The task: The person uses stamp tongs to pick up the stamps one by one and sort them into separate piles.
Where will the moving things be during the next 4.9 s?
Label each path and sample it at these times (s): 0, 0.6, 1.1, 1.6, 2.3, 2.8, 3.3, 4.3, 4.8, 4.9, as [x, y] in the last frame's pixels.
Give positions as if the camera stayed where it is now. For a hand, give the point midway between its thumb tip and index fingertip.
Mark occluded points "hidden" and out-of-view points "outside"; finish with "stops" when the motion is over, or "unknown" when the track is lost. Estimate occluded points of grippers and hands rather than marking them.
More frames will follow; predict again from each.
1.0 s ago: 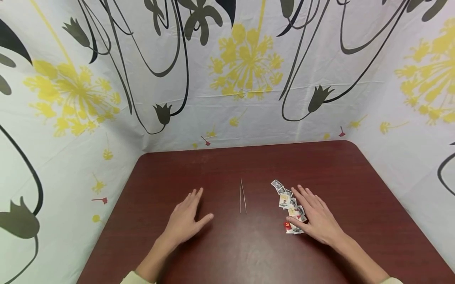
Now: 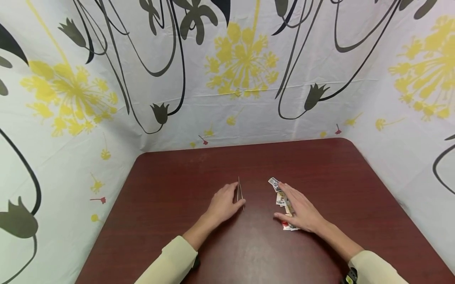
metal stamp tongs: [240, 192] [241, 191] [244, 188] [253, 175] [255, 167] [256, 167] [255, 167] [248, 164] [208, 163] [201, 164]
small gray stamp: [273, 182] [273, 182] [273, 182] [273, 182] [273, 182] [273, 182] [274, 182] [267, 176] [226, 175] [217, 178]
left hand: [245, 192] [247, 190] [248, 192] [258, 176] [260, 168] [261, 169] [261, 168] [253, 166] [214, 164] [206, 165]

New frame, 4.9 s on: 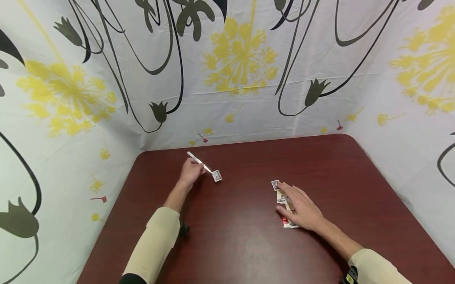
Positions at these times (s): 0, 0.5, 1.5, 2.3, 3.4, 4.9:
metal stamp tongs: [200, 163] [175, 166] [184, 158] [251, 165] [260, 168] [261, 168]
small gray stamp: [217, 176] [190, 182] [181, 181] stops
left hand: [206, 164] [181, 169] [189, 158] [256, 166] [265, 169] [266, 169]

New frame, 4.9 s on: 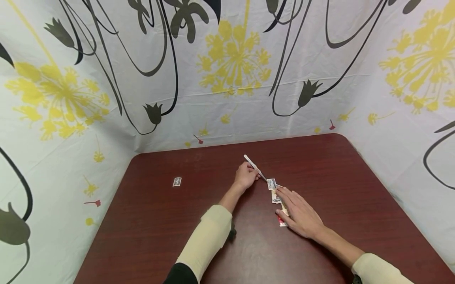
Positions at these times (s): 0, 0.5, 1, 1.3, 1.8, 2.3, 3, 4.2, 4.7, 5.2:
metal stamp tongs: [256, 168] [247, 163] [222, 160] [202, 161] [174, 165] [165, 167] [163, 167] [225, 166] [249, 170] [257, 174]
small gray stamp: [272, 184] [262, 179] [239, 175] [218, 175] [189, 180] [178, 183] stops
left hand: [261, 169] [252, 165] [228, 161] [208, 162] [180, 167] [171, 168] [168, 165] [230, 166] [254, 171] [262, 174]

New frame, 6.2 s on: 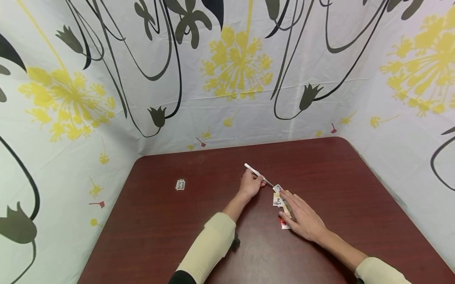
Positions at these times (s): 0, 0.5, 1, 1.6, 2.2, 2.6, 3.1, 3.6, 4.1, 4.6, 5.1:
metal stamp tongs: [259, 175] [261, 176] [261, 177] [261, 177] [259, 174] [245, 167] [206, 164] [171, 172] [163, 176] [161, 173] [193, 169]
small gray stamp: [278, 189] [278, 189] [279, 189] [279, 189] [278, 187] [265, 178] [225, 174] [191, 180] [181, 185] [181, 186] hidden
left hand: [265, 175] [266, 176] [267, 177] [267, 177] [265, 174] [251, 167] [212, 164] [178, 173] [169, 177] [165, 173] [199, 169]

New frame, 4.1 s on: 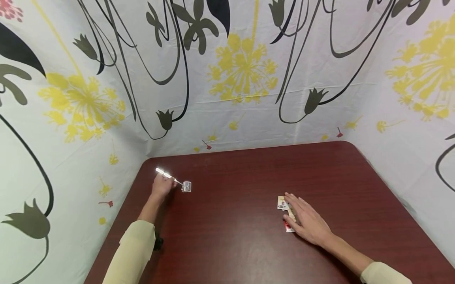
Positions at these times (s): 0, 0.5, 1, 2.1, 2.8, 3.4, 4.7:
metal stamp tongs: [169, 177] [167, 174] [199, 170] [264, 180] [266, 182] [264, 181] [259, 178]
yellow and white stamp: [282, 203] [282, 203] [282, 203] [282, 203] [282, 203] [282, 200] [278, 193]
left hand: [175, 178] [172, 174] [204, 170] [268, 180] [272, 182] [270, 181] [265, 177]

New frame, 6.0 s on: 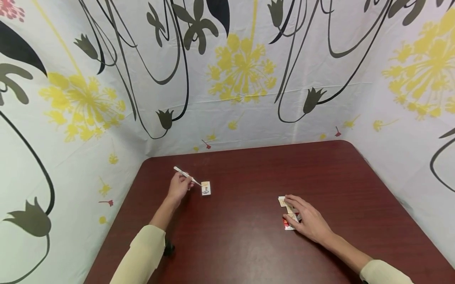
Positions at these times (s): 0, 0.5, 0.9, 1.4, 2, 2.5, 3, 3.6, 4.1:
metal stamp tongs: [188, 176] [171, 188] [162, 200] [156, 206] [170, 188] [221, 179] [255, 188] [265, 190] [259, 184]
yellow and white stamp: [206, 188] [189, 201] [178, 214] [172, 221] stops
left hand: [193, 176] [177, 189] [168, 199] [162, 206] [175, 188] [226, 179] [261, 187] [272, 191] [265, 185]

